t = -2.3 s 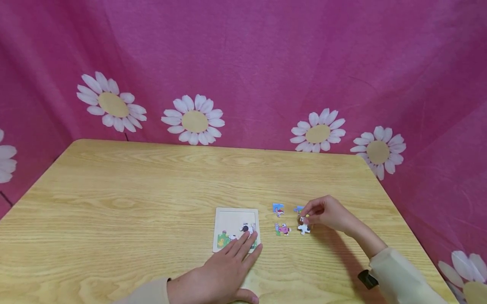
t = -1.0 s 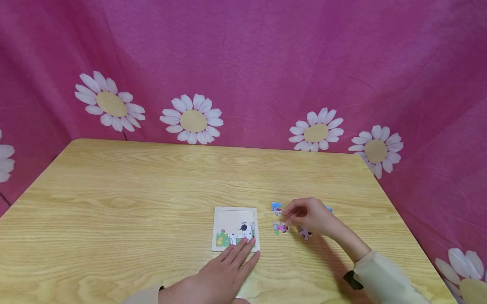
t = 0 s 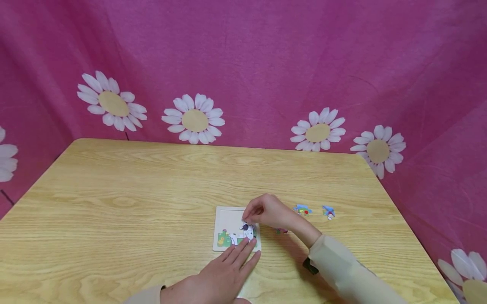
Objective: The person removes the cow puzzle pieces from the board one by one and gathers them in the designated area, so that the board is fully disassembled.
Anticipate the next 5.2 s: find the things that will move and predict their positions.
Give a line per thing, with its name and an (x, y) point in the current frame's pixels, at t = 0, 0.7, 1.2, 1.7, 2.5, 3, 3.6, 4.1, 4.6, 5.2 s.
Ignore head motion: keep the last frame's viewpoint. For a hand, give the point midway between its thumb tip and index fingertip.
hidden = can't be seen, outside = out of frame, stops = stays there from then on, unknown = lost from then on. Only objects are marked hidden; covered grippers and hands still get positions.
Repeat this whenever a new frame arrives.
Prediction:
black-spotted cow-back puzzle piece: (248, 227) (248, 227) (249, 226) (273, 227) (318, 229) (334, 233) stops
right hand: (248, 217) (249, 219) (251, 221) (274, 221) (317, 220) (331, 225) (325, 224) (291, 223) (249, 221) (228, 226)

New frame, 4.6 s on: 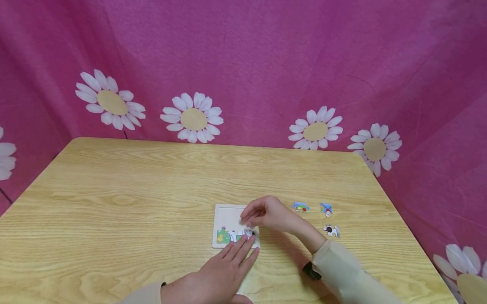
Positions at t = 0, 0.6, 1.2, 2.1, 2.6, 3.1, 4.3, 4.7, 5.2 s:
green and yellow corner puzzle piece: (222, 236) (223, 237) (224, 237) (232, 228) (266, 233) (283, 245) stops
right hand: (248, 219) (228, 223) (227, 222) (237, 219) (267, 222) (282, 233) (240, 226) (236, 228) (237, 228)

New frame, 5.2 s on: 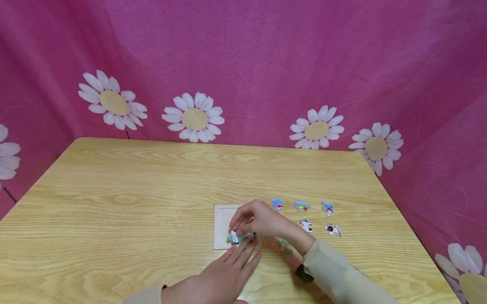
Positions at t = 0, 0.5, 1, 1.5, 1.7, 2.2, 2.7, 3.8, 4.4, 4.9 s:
cow front-legs puzzle piece with grass: (235, 238) (237, 238) (260, 227) (299, 239) (305, 244) (308, 249) stops
right hand: (238, 227) (239, 230) (262, 220) (298, 230) (303, 236) (304, 240) (275, 224) (252, 223) (256, 226) unknown

